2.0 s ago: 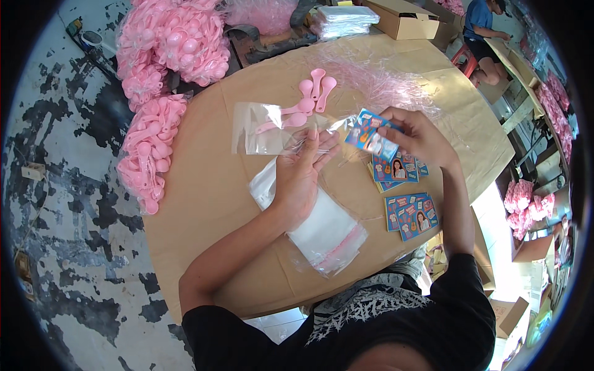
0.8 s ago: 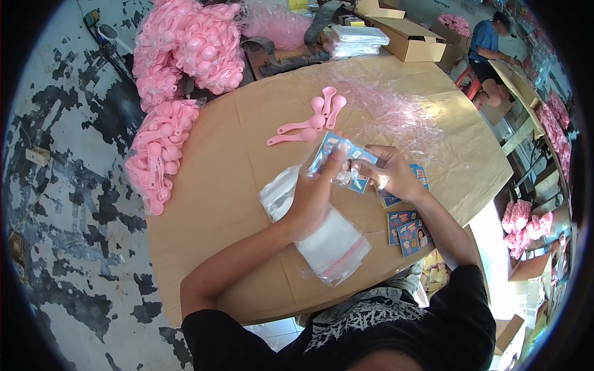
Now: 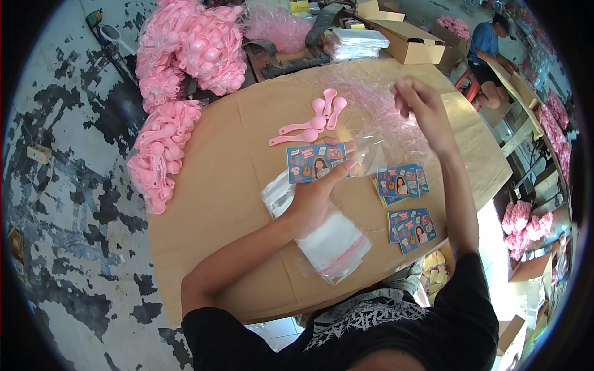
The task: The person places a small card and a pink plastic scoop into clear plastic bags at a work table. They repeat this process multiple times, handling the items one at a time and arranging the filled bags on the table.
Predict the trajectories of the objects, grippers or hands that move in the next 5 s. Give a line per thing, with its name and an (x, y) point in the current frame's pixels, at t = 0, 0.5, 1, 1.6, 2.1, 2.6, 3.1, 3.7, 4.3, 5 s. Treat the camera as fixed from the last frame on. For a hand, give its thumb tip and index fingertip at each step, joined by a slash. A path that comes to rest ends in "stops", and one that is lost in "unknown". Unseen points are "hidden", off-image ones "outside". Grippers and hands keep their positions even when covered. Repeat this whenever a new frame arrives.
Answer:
blue picture card with yellow back: (316, 163) (333, 169) (316, 161) (320, 164) (377, 115) (370, 197) (370, 204) (368, 209) (369, 210) (367, 201)
clear plastic bag: (334, 160) (350, 172) (337, 159) (340, 164) (388, 110) (367, 177) (368, 192) (366, 197) (367, 198) (365, 186)
pink plastic scoop: (305, 125) (300, 131) (428, 138) (368, 164) (385, 125) (363, 174) (364, 177) (360, 181) (364, 181) (360, 173)
left hand: (349, 164)/(337, 143) (361, 180)/(355, 152) (346, 160)/(339, 138) (352, 165)/(345, 141) (360, 171)/(341, 135) (371, 205)/(374, 193) (349, 166)/(360, 158) (346, 171)/(345, 152) (350, 176)/(352, 158) (346, 164)/(355, 164)
right hand: (394, 88)/(387, 99) (303, 131)/(301, 122) (432, 130)/(423, 137) (378, 162)/(370, 156) (405, 91)/(415, 95) (369, 132)/(360, 117) (366, 149)/(362, 138) (360, 158)/(353, 144) (361, 152)/(368, 147) (417, 104)/(408, 97)

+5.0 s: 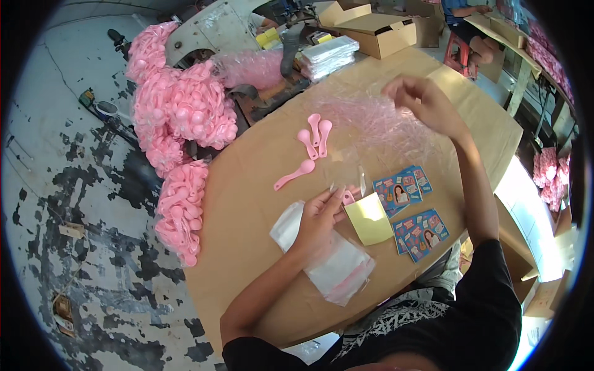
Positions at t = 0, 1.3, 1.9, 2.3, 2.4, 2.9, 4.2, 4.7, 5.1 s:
blue picture card with yellow back: (368, 220) (360, 209) (365, 216) (369, 208) (371, 210) hidden hidden hidden hidden
pink plastic scoop: (349, 198) (339, 186) (346, 191) (348, 190) (350, 190) hidden hidden hidden hidden
clear plastic bag: hidden hidden hidden hidden hidden hidden (339, 247) (364, 222) (365, 193)
left hand: (339, 191)/(350, 186) (329, 186)/(337, 178) (337, 195)/(336, 198) (354, 199)/(338, 199) (357, 203)/(340, 198) (347, 194)/(342, 183) (315, 221)/(329, 202) (344, 225)/(344, 219) (357, 208)/(346, 191)
right hand: (391, 108)/(382, 103) (359, 174)/(346, 171) (377, 179)/(369, 187) (376, 177)/(359, 164) (368, 199)/(347, 176) (510, 209)/(498, 194) (345, 240)/(353, 235) (366, 199)/(369, 205) (366, 179)/(371, 186)

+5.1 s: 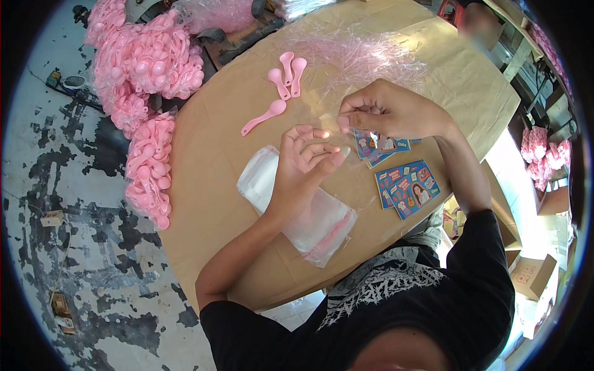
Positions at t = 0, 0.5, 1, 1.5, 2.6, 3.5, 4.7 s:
pink plastic scoop: (265, 116) (265, 116) (265, 116) (265, 116) (265, 116) (399, 107) (319, 107)
clear plastic bag: (343, 134) (316, 142) (302, 131) (274, 137) (291, 144) (288, 142) (322, 92)
blue picture card with yellow back: (376, 143) (377, 134) (354, 99) (334, 127) (274, 149) (275, 146) (304, 95)
left hand: (334, 153)/(321, 133) (302, 130)/(316, 121) (313, 137)/(312, 124) (299, 127)/(302, 115) (309, 138)/(302, 121) (299, 135)/(292, 114) (326, 143)/(304, 111)
right hand: (344, 118)/(351, 127) (371, 137)/(368, 123) (361, 101)/(363, 102) (345, 130)/(344, 130) (337, 69)/(335, 90) (423, 84)/(405, 86) (353, 61)/(342, 50)

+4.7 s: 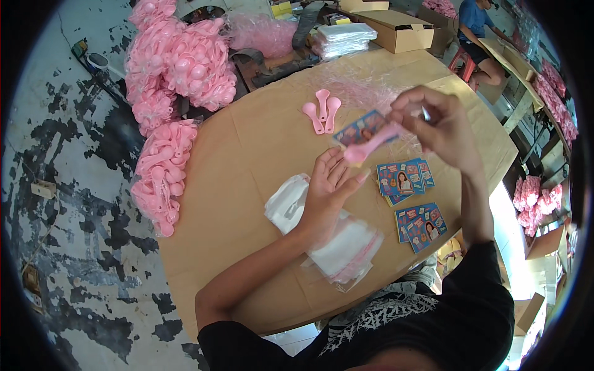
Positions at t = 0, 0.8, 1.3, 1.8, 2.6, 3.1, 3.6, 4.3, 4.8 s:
pink plastic scoop: (371, 145) (340, 162) (325, 171) (344, 174) (376, 177) (372, 200) (368, 207) stops
clear plastic bag: (373, 133) (369, 153) (327, 165) (354, 184) (387, 189) (383, 211) (381, 221) stops
blue picture card with yellow back: (362, 133) (354, 165) (349, 180) (362, 198) (392, 204) (387, 224) (385, 230) stops
left hand: (361, 178)/(342, 148) (376, 200)/(336, 141) (367, 192)/(367, 169) (378, 220)/(377, 186) (369, 191)/(375, 181) (357, 177)/(368, 174) (362, 185)/(370, 187) (365, 184)/(373, 184) (365, 192)/(369, 191)
right hand: (403, 112)/(396, 101) (382, 156)/(364, 116) (410, 142)/(389, 90) (369, 151)/(362, 148) (382, 143)/(373, 143) (377, 163)/(374, 152) (372, 179)/(369, 170) (371, 183)/(368, 170) (374, 168)/(378, 162)

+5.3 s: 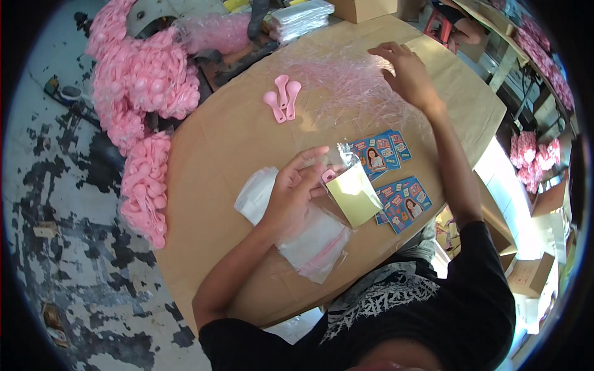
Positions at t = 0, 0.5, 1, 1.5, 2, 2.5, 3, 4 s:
pink plastic scoop: (329, 176) (323, 155) (317, 156) (313, 152) (318, 153) (316, 150) (325, 121) (456, 90)
clear plastic bag: (350, 187) (347, 176) (335, 174) (339, 177) (340, 179) (339, 173) (356, 140) (452, 76)
blue picture card with yellow back: (355, 196) (348, 180) (338, 179) (339, 179) (341, 183) (340, 174) (358, 142) (451, 72)
left hand: (318, 162)/(327, 152) (313, 155)/(326, 147) (304, 154)/(320, 148) (304, 156)/(312, 149) (311, 161)/(317, 160) (336, 181)/(318, 157) (330, 171)/(311, 134) (335, 182)/(337, 176)
right hand: (384, 68)/(375, 61) (334, 155)/(331, 151) (330, 153)/(323, 149) (341, 142)/(329, 143) (354, 145)/(346, 153) (343, 153)/(332, 133) (358, 121)/(346, 110) (452, 59)/(447, 59)

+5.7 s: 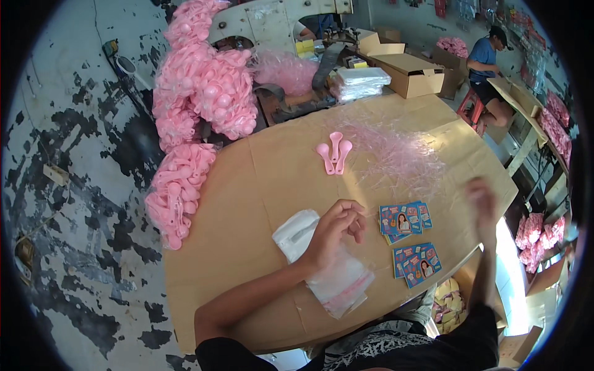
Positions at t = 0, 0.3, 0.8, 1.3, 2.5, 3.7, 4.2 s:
clear plastic bag: (325, 264) (325, 264) (333, 264) (330, 235) (317, 210) (316, 206) (349, 220)
blue picture card with yellow back: (398, 220) (398, 220) (398, 220) (398, 220) (383, 193) (345, 214) (336, 222)
left hand: (347, 218)/(359, 214) (324, 211)/(350, 206) (294, 201)/(329, 201) (332, 233)/(353, 255) (344, 212)/(343, 203) (344, 210)/(348, 204) (356, 222)/(351, 195)
right hand: (488, 210)/(485, 203) (342, 279)/(359, 258) (347, 254)/(358, 255) (363, 225)/(356, 224) (385, 188)/(385, 191) (355, 214)/(350, 216) (355, 212)/(360, 221)

